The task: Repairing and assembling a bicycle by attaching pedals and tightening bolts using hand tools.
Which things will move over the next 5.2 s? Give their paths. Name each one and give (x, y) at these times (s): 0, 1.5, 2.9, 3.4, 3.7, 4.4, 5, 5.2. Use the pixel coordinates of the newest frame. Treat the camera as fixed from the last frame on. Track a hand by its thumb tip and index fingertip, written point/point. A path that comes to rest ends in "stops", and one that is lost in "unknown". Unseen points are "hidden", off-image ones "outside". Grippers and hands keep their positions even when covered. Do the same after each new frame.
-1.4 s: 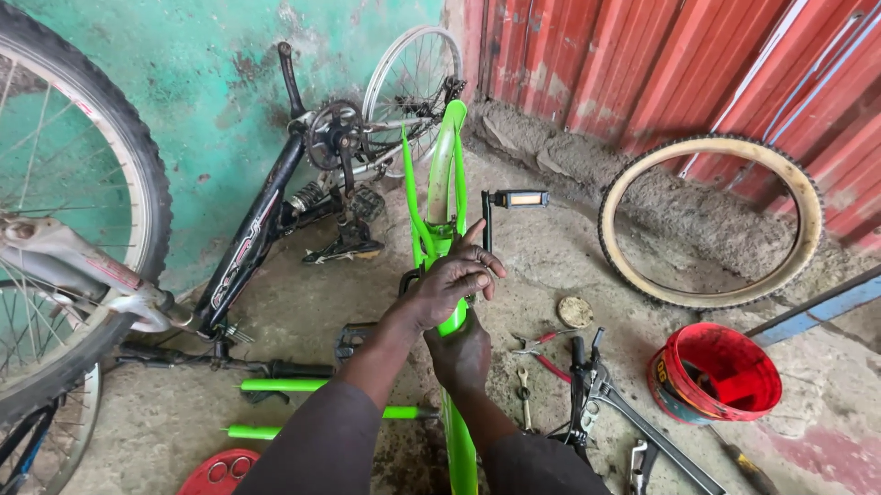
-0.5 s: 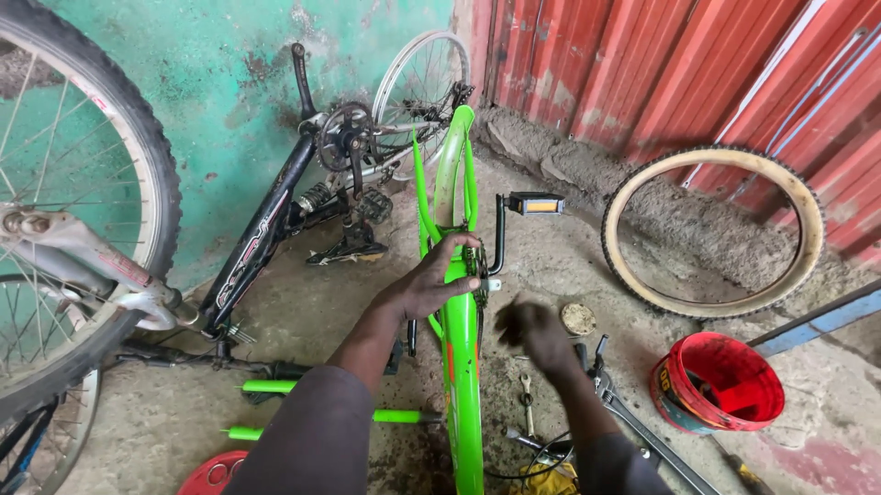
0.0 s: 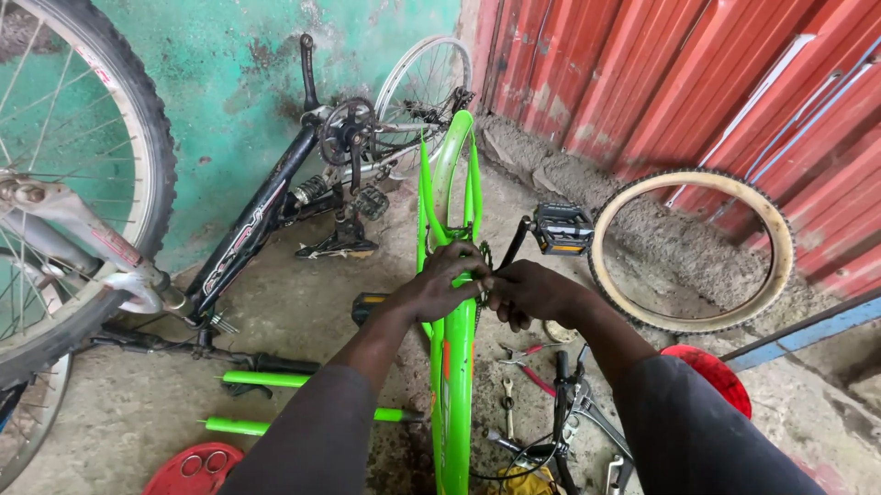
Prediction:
green bicycle frame: (452, 296) (454, 284) (458, 291) (441, 282) (441, 273) (397, 284) (395, 313) (395, 313)
black pedal with orange reflector: (370, 308) (370, 308) hidden (379, 311) (382, 303) (346, 315) (345, 323) (345, 323)
left hand: (484, 286)/(482, 280) (484, 286)/(478, 278) (415, 275)/(407, 272) (477, 384)/(432, 371) (475, 381)/(455, 374) (439, 377)/(412, 374) (661, 477)/(661, 470) outside
right hand: (488, 285)/(495, 310) (481, 285)/(486, 306) (486, 289)/(490, 306) (498, 296)/(504, 310) (530, 354)/(527, 353) (523, 356)/(515, 352) (693, 476)/(680, 466) outside

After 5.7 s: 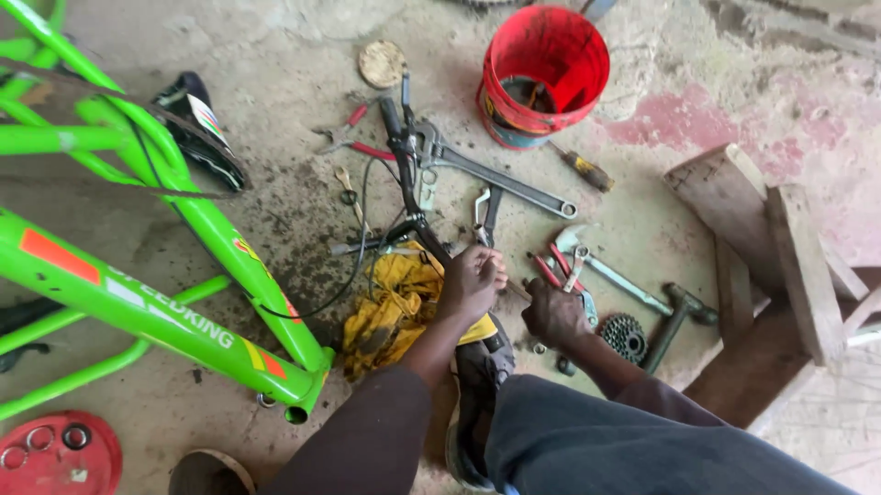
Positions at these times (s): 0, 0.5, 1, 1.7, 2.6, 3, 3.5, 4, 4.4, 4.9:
green bicycle frame: (48, 241) (48, 241) (48, 241) outside outside (1, 188) outside outside outside outside
silver combination wrench: (410, 315) (338, 241) (147, 384) (45, 398) outside outside outside outside outside outside
black pedal with orange reflector: (17, 261) (17, 261) (1, 299) outside outside outside outside outside outside hidden
left hand: (490, 261)/(498, 256) (292, 236)/(307, 223) outside outside outside outside outside outside outside outside
right hand: (529, 308)/(534, 297) (383, 257)/(383, 247) (206, 383)/(208, 373) (113, 411)/(104, 386) outside (73, 398)/(56, 385) (51, 390)/(38, 383) outside outside outside

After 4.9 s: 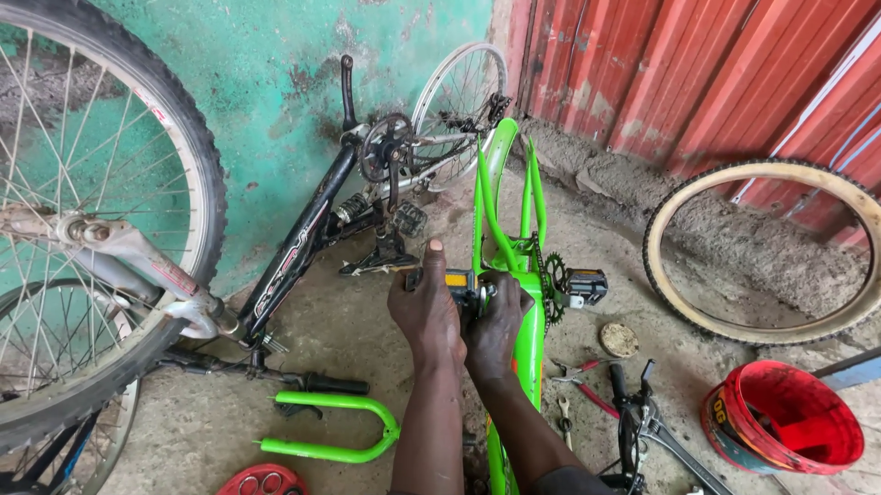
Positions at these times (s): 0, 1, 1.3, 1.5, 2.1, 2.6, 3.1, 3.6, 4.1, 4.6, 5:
green bicycle frame: (527, 293) (505, 279) (501, 271) (495, 269) (507, 270) stops
silver combination wrench: (485, 294) (460, 264) (452, 255) (442, 257) hidden hidden hidden (454, 250) (460, 235) (459, 234) (450, 243)
black pedal with orange reflector: (449, 282) (430, 237) stops
left hand: (437, 236)/(431, 269) (449, 280)/(471, 281) (455, 268)/(463, 263) (453, 255)/(459, 266) (486, 263)/(473, 268) (485, 239)/(472, 260) (458, 266)/(457, 259) (467, 240)/(462, 269) (469, 235)/(469, 267) (462, 245)/(465, 237) (458, 247)/(449, 270)
right hand: (466, 291)/(476, 277) (458, 264)/(462, 273) (455, 261)/(455, 279) (457, 283)/(453, 261) (460, 287)/(465, 272) (464, 286)/(465, 289) (459, 294)/(463, 274) (463, 306)/(464, 285) (475, 302)/(476, 280) (466, 301)/(480, 267) (461, 296)/(475, 277)

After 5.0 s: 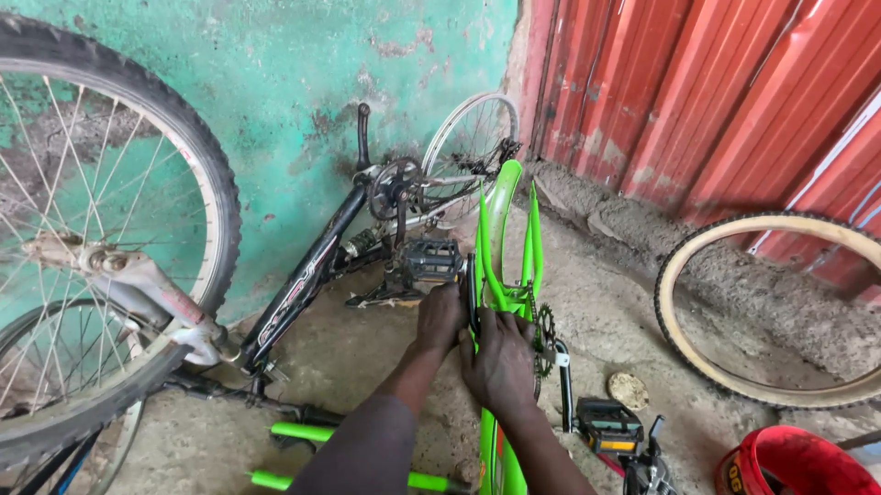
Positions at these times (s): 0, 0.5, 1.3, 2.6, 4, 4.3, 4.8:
green bicycle frame: (512, 309) (505, 307) (533, 338) (516, 350) (542, 351) (540, 349) (532, 345)
silver combination wrench: (463, 282) (455, 333) (510, 336) (502, 354) (492, 302) (475, 356) (524, 320)
black pedal with orange reflector: (432, 261) (432, 261) (463, 282) (444, 284) (465, 263) (462, 265) (462, 279)
left hand: (469, 286)/(461, 307) (432, 308)/(463, 300) (471, 277)/(463, 263) (468, 270)/(454, 274) (472, 254)/(461, 246) (470, 254)/(462, 242) (481, 264)/(466, 267)
right hand: (467, 335)/(482, 316) (460, 355)/(461, 332) (513, 378)/(492, 375) (503, 383)/(504, 374) (467, 339)/(491, 313) (471, 383)/(470, 370) (545, 344)/(538, 326)

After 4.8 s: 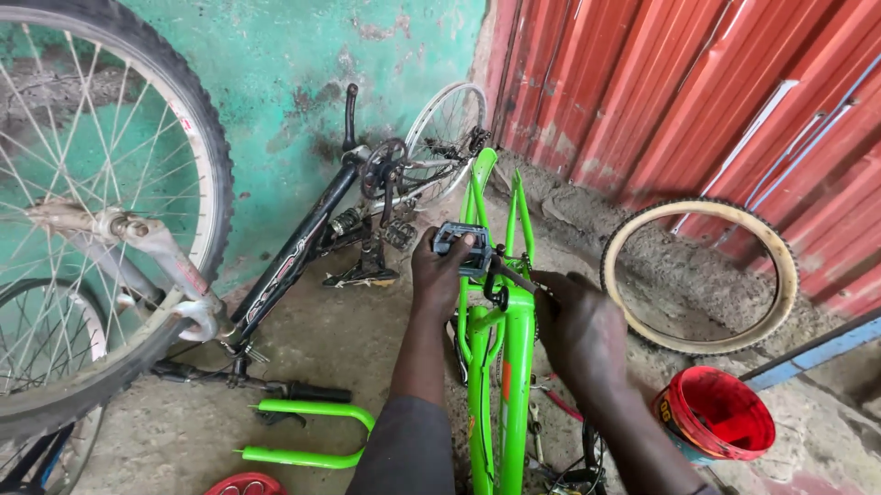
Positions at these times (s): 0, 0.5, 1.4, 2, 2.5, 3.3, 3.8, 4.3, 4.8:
green bicycle frame: (519, 305) (515, 308) (505, 301) (504, 310) (509, 306) (505, 304) (477, 311) (508, 312) (506, 305)
silver combination wrench: (520, 279) (507, 259) (460, 322) (500, 277) (477, 282) (495, 268) (481, 265) (466, 301) (503, 270)
black pedal with orange reflector: (463, 247) (464, 259) (440, 234) (449, 251) (448, 242) (451, 242) (446, 238) (440, 240) (459, 241)
left hand: (473, 237)/(458, 241) (474, 242)/(462, 249) (445, 228)/(434, 223) (462, 237)/(446, 242) (454, 235)/(444, 229) (455, 236)/(447, 232) (454, 229)/(442, 232) (445, 233)/(431, 225) (463, 235)/(455, 230)
right hand: (540, 298)/(532, 284) (532, 242)/(529, 243) (460, 356)/(449, 364) (523, 297)/(509, 279) (447, 323)/(460, 320) (523, 324)/(508, 279) (491, 306)/(488, 271) (445, 336)/(455, 348) (526, 313)/(519, 278)

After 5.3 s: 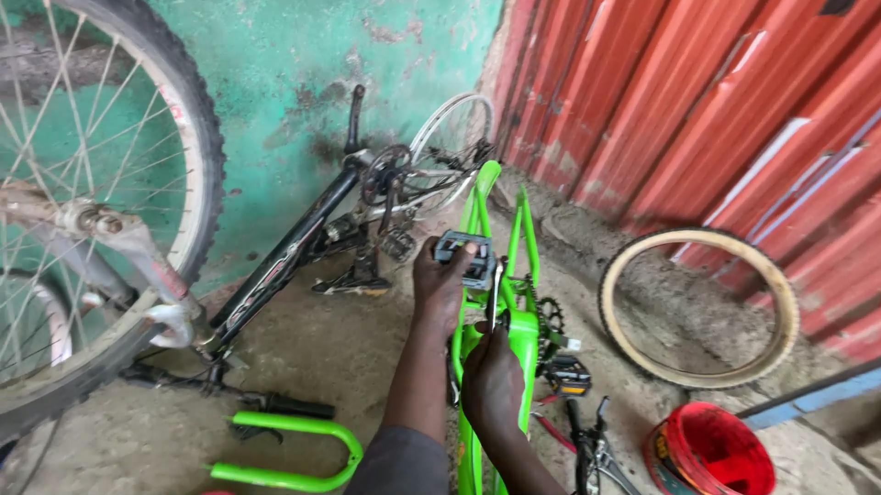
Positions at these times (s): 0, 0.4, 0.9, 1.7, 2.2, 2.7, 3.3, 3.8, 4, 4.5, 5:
green bicycle frame: (522, 327) (517, 334) (515, 325) (517, 328) (503, 332) (487, 333) (508, 329) (503, 321) (486, 331) (515, 328) (501, 324)
silver combination wrench: (493, 300) (480, 331) (522, 305) (486, 299) (500, 305) (495, 289) (473, 338) (500, 283) (501, 282) (482, 295) (500, 289)
black pedal with orange reflector: (464, 257) (461, 265) (476, 264) (463, 259) (465, 262) (452, 260) (443, 253) (455, 257) (459, 260) (452, 253) (455, 250)
left hand: (469, 254)/(457, 248) (466, 256)/(454, 250) (484, 257)/(473, 253) (467, 252)/(457, 247) (468, 256)/(457, 248) (462, 248)/(448, 252) (447, 246)/(436, 237) (462, 247)/(452, 245) (467, 245)/(455, 249) (457, 245)/(446, 240) (460, 242)/(449, 233)
right hand: (484, 341)/(483, 333) (463, 361)/(454, 360) (543, 352)/(535, 311) (466, 329)/(459, 329) (525, 372)/(510, 324) (508, 313)/(503, 299) (464, 381)/(453, 384) (525, 319)/(517, 293) (513, 311)/(511, 295) (453, 340)/(459, 335) (528, 342)/(510, 297)

